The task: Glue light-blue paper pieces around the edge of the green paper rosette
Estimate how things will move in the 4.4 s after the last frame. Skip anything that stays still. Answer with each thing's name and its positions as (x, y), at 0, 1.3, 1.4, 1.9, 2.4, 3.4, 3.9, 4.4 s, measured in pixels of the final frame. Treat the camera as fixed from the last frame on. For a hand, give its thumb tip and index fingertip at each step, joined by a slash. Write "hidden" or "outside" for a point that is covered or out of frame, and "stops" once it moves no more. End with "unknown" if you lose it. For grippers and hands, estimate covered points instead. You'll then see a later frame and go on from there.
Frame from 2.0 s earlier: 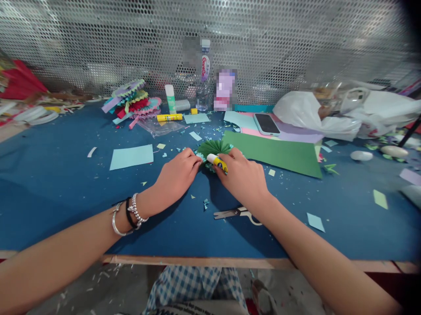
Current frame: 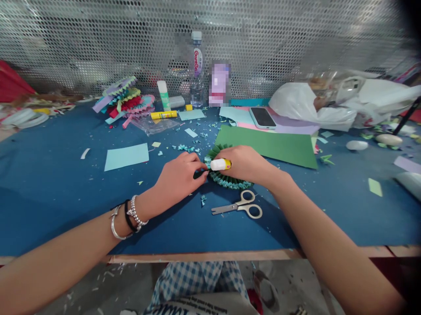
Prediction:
yellow glue stick with white end: (221, 164) (222, 167) (220, 166) (218, 165) (218, 166) (217, 166) (225, 159) (237, 146)
left hand: (206, 173)/(205, 171) (208, 175)/(206, 173) (207, 174)/(205, 173) (206, 174)/(203, 173) (205, 174)/(204, 172) (205, 174)/(203, 173) (205, 172)/(205, 173) (200, 161)/(199, 163)
right hand: (223, 167)/(224, 168) (225, 170)/(225, 172) (223, 170)/(224, 171) (219, 169)/(225, 171) (219, 170)/(225, 172) (220, 169)/(224, 170) (221, 165)/(228, 167) (237, 149)/(234, 147)

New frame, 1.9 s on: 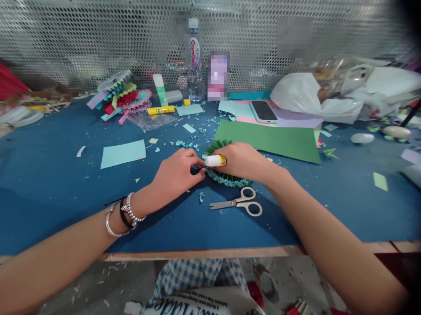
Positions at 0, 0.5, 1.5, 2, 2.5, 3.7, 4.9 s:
yellow glue stick with white end: (216, 161) (216, 162) (215, 162) (224, 155) (236, 141) (229, 146) (219, 168)
left hand: (204, 170)/(201, 169) (203, 170)/(202, 169) (203, 171)/(201, 169) (203, 169)/(203, 169) (197, 157)/(197, 160) (193, 155)/(196, 148) (208, 165)/(202, 161)
right hand: (217, 166)/(224, 168) (217, 166)/(224, 168) (218, 165)/(222, 166) (219, 161)/(227, 163) (236, 144)/(233, 142) (229, 148)/(222, 142) (211, 170)/(210, 158)

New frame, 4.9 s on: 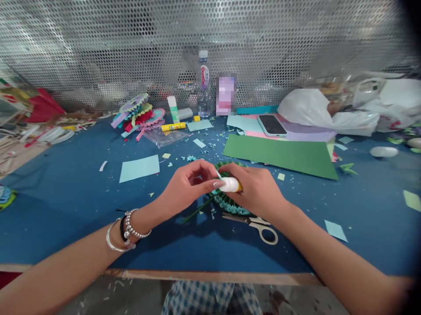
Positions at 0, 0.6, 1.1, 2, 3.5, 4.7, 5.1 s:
yellow glue stick with white end: (231, 185) (234, 184) (230, 195) (230, 191) (228, 192) (225, 190) (224, 188)
green pleated paper rosette with stem: (232, 192) (232, 192) (231, 185) stops
small light-blue paper piece: (218, 175) (210, 182) hidden hidden hidden hidden hidden
left hand: (221, 184)/(215, 179) (207, 182)/(205, 186) (211, 200)/(208, 199) (207, 194)/(207, 200) (212, 199)/(207, 201) (210, 193)/(207, 196) (211, 192)/(208, 195)
right hand: (223, 186)/(221, 174) (225, 186)/(234, 183) (226, 192)/(231, 192) (225, 191)/(230, 188) (225, 192)/(230, 189) (229, 188)/(231, 187) (229, 187)/(230, 185)

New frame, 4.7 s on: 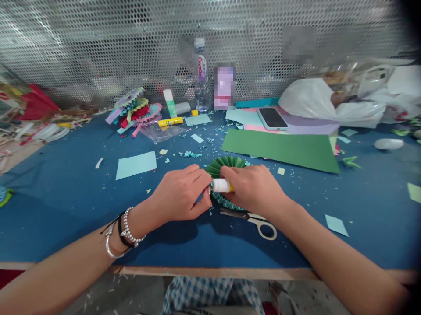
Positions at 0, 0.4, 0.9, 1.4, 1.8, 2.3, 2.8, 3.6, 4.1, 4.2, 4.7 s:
yellow glue stick with white end: (223, 186) (222, 184) (223, 178) (223, 180) (222, 179) (240, 170) (237, 180) (245, 155) (236, 162) (236, 162) (229, 172)
left hand: (206, 189)/(203, 192) (207, 188)/(204, 191) (208, 189)/(205, 194) (208, 185)/(206, 190) (207, 187)/(204, 190) (207, 179)/(206, 188) (208, 177)/(214, 183) (204, 172)/(202, 167) (206, 170)/(208, 167) (207, 168)/(209, 167) (209, 167)/(213, 170)
right hand: (226, 184)/(229, 183) (226, 182)/(227, 180) (230, 179)/(231, 177) (229, 182)/(230, 179) (229, 180)/(229, 178) (228, 171)/(229, 165) (227, 179)/(218, 168) (240, 160)/(237, 160) (229, 168)/(227, 168) (228, 167)/(227, 168) (227, 174)/(220, 167)

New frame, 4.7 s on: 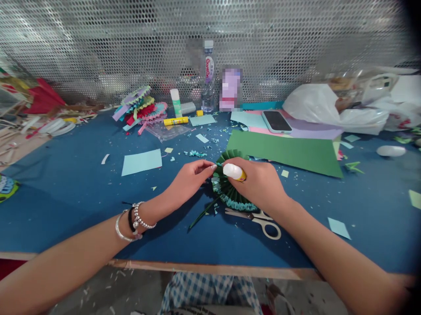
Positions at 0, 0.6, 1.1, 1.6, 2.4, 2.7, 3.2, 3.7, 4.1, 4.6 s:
yellow glue stick with white end: (235, 172) (229, 180) (236, 172) (240, 170) (242, 168) (235, 176) (233, 177) (233, 175) (233, 176) (237, 174)
left hand: (216, 166)/(219, 170) (217, 169)/(218, 171) (215, 168)/(216, 172) (216, 168)/(215, 174) (215, 168)/(216, 171) (215, 167)/(216, 171) (214, 168)/(216, 172) (214, 166)/(215, 174) (218, 163)/(211, 176) (217, 163)/(212, 177)

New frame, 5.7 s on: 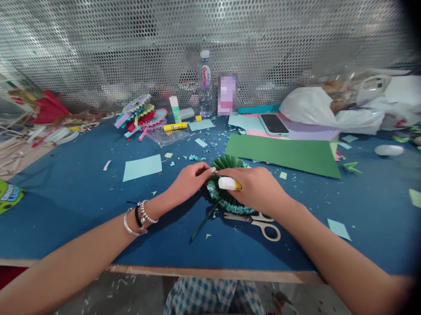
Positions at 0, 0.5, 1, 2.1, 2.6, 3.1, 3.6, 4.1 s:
yellow glue stick with white end: (230, 184) (236, 172) (236, 166) (238, 167) (235, 169) (238, 165) (237, 169) (234, 173)
left hand: (216, 169)/(212, 179) (215, 169)/(212, 177) (217, 172)/(207, 183) (217, 181)/(216, 176) (213, 171)/(213, 174) (214, 175)/(216, 174) (217, 174)/(213, 173) (216, 177)/(214, 159)
right hand: (232, 185)/(219, 176) (235, 175)/(226, 166) (227, 170)/(224, 165) (225, 173)/(226, 167) (224, 175)/(224, 165) (224, 175)/(225, 165) (227, 173)/(227, 163) (226, 177)/(223, 172)

